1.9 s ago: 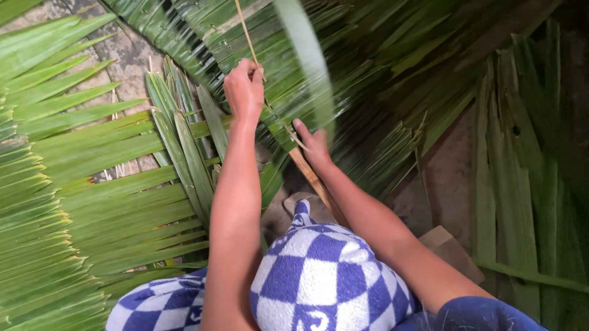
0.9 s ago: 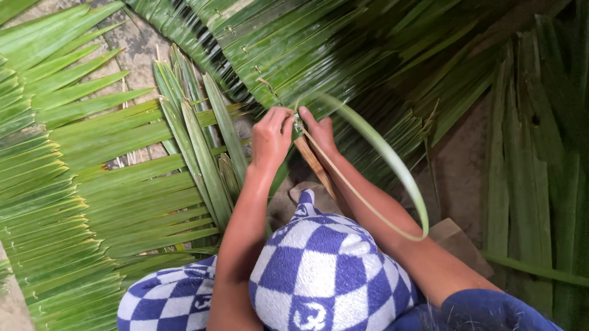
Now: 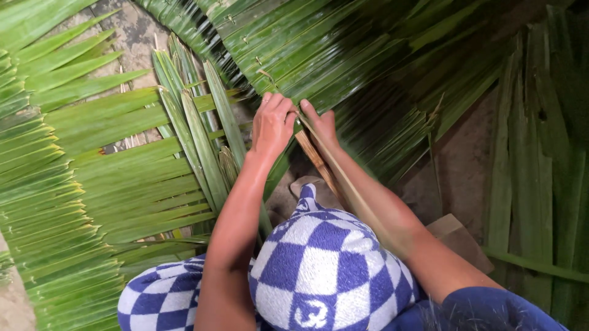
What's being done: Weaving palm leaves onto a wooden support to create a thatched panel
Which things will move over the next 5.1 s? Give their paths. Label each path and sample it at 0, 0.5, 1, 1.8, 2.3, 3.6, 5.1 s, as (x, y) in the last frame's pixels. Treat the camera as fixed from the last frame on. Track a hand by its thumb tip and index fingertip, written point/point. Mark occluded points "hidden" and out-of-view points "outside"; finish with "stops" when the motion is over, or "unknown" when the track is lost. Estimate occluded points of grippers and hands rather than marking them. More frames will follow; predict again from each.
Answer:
thin palm stitching strip: (373, 216) outside stops
thatched palm panel on wooden stick: (290, 41) (283, 30) outside stops
left hand: (295, 112)/(294, 113) (183, 156)/(171, 139) (175, 309)/(182, 303) outside outside (150, 288)/(149, 284) (71, 265)/(34, 260)
right hand: (305, 105)/(308, 107) (314, 117)/(310, 120) (408, 195)/(399, 207) unknown

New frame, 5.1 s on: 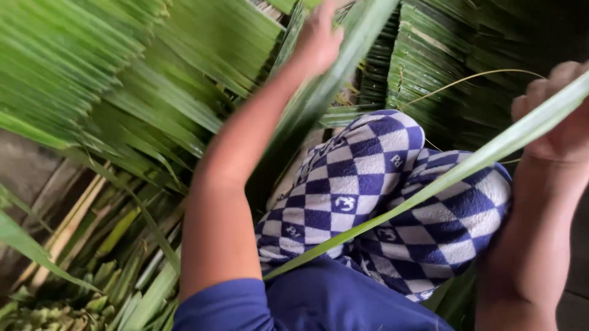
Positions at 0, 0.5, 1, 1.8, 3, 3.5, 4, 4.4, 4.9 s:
long green palm leaflet: (465, 168) (466, 156) (448, 127) (572, 59) (405, 101) (422, 92) (485, 124) (416, 130) (412, 123)
long green palm leaflet: hidden (274, 79) (282, 69) (580, 29) (405, 92) (425, 81) (491, 117) (420, 123) (415, 116)
left hand: (336, 33)/(339, 3) (281, 131)/(279, 132) (271, 60)/(273, 61) outside (370, 112)/(367, 103) (397, 91)/(388, 76) (460, 81)/(448, 54) (411, 125)/(401, 119) (427, 122)/(409, 111)
right hand: outside/(579, 92) outside/(576, 82) (551, 66)/(555, 62) outside (408, 108)/(406, 107) (430, 95)/(422, 84) (526, 122)/(514, 134) (438, 136)/(431, 133) (423, 128)/(416, 128)

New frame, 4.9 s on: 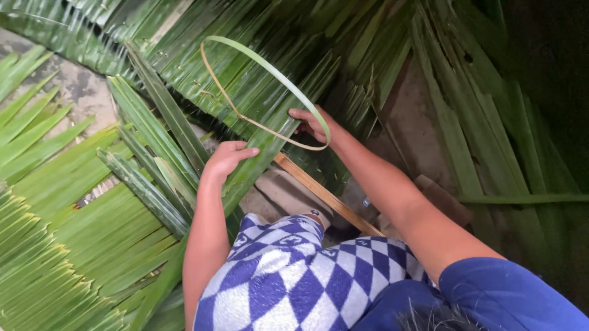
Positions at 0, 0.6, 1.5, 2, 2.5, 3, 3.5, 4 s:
thatched palm panel on wooden stick: (207, 41) (207, 41) (221, 62) (243, 68) (242, 54) (196, 47) (209, 49) (231, 73)
long green palm leaflet: (269, 143) (270, 141) (270, 143) (280, 135) (295, 134) (306, 107) (313, 114) (305, 118)
long green palm leaflet: (260, 136) (262, 135) (263, 137) (273, 131) (288, 129) (295, 101) (304, 108) (298, 114)
left hand: (263, 152)/(249, 148) (263, 151)/(251, 146) (263, 153)/(255, 144) (283, 152)/(265, 149) (278, 142)/(271, 140) (266, 159)/(256, 152) (278, 153)/(273, 148) (279, 156)/(276, 157)
right hand: (288, 113)/(289, 110) (277, 128)/(279, 128) (275, 131)/(283, 128) (271, 131)/(279, 131) (294, 134)/(298, 131) (374, 83)/(356, 92) (320, 144)/(310, 145) (287, 127)/(299, 119)

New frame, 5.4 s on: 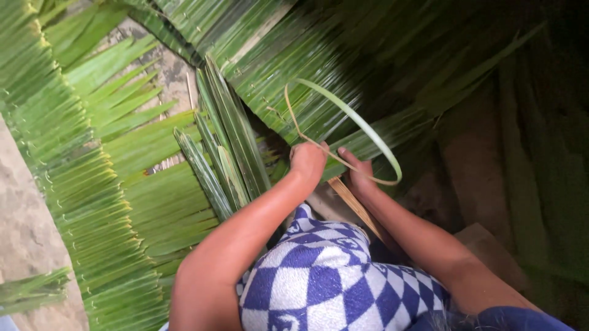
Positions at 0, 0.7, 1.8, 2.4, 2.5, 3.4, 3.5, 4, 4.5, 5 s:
thatched palm panel on wooden stick: (281, 60) (296, 79) (294, 92) (298, 90) (299, 90) (297, 91) (297, 90) (294, 90) (293, 90) (290, 85)
long green palm leaflet: (368, 143) (341, 153) (353, 130) (330, 132) (327, 136) (331, 128) (331, 127) (330, 126) (323, 126) (329, 124)
long green palm leaflet: (363, 135) (334, 147) (348, 125) (324, 128) (321, 131) (326, 123) (326, 122) (325, 121) (319, 122) (323, 119)
left hand: (313, 153)/(319, 144) (321, 183)/(325, 187) (304, 159)/(306, 168) (305, 141)/(297, 134) (305, 140)/(297, 135) (295, 138)/(296, 139) (296, 140)/(296, 144) (294, 137)/(271, 139) (288, 140)/(286, 138) (262, 144)/(268, 139)
right hand: (340, 150)/(351, 144) (345, 145)/(353, 141) (331, 141)/(340, 133) (335, 132)/(339, 136) (325, 126)/(336, 118) (316, 130)/(327, 122) (316, 130)/(326, 123) (308, 141)/(319, 131) (303, 134)/(315, 124) (306, 135)/(317, 125)

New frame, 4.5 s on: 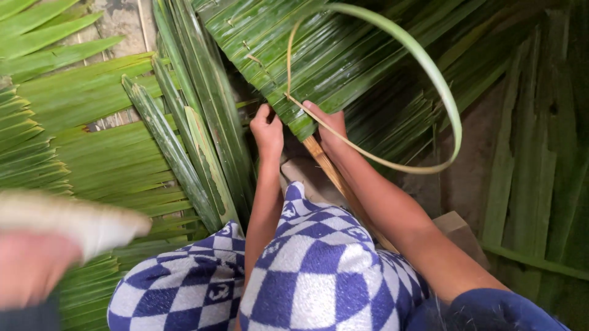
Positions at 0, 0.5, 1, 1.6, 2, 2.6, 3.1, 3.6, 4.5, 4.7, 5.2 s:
thatched palm panel on wooden stick: (299, 46) (295, 40) (300, 39) (297, 41) (292, 41) (291, 35) (291, 38) (292, 43) (292, 35) (299, 31) (298, 36)
long green palm leaflet: (327, 99) (333, 97) (334, 94) (331, 94) (331, 92) (331, 92) (332, 95) (331, 99) (336, 95) stops
long green palm leaflet: (322, 93) (327, 90) (327, 87) (325, 87) (323, 85) (324, 86) (325, 89) (324, 93) (329, 88) stops
left hand: (282, 109)/(281, 105) (252, 108)/(258, 103) (291, 104)/(287, 108) (286, 120)/(287, 124) (285, 113)/(286, 120) (285, 112)/(286, 121) (276, 110)/(273, 99) (283, 109)/(283, 104) (280, 110)/(287, 109) (287, 103)/(298, 101) (288, 107)/(298, 109)

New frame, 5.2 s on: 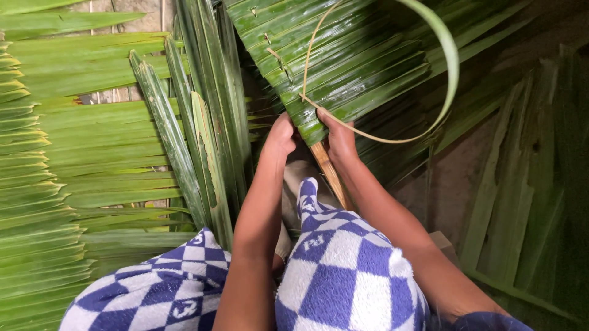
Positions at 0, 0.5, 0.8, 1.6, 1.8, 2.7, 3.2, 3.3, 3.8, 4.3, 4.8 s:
thatched palm panel on wooden stick: (322, 46) outside outside (321, 18) (324, 23) (323, 35) (326, 39) stops
long green palm leaflet: (350, 109) (345, 110) (344, 109) (364, 94) (366, 95) (358, 100) stops
long green palm leaflet: (345, 101) (341, 102) (340, 101) (359, 86) (361, 88) (353, 93) stops
left hand: (295, 111)/(304, 115) (291, 93)/(298, 100) (299, 95)/(302, 106) (313, 91)/(310, 106) (313, 90)/(308, 105) (311, 91)/(305, 103) (312, 89)/(309, 97) (311, 93)/(310, 101) (313, 93)/(313, 97) (310, 95)/(312, 94) (308, 100)/(311, 92)
right hand: (317, 110)/(326, 103) (311, 115)/(318, 109) (312, 114)/(319, 110) (324, 103)/(333, 96) stops

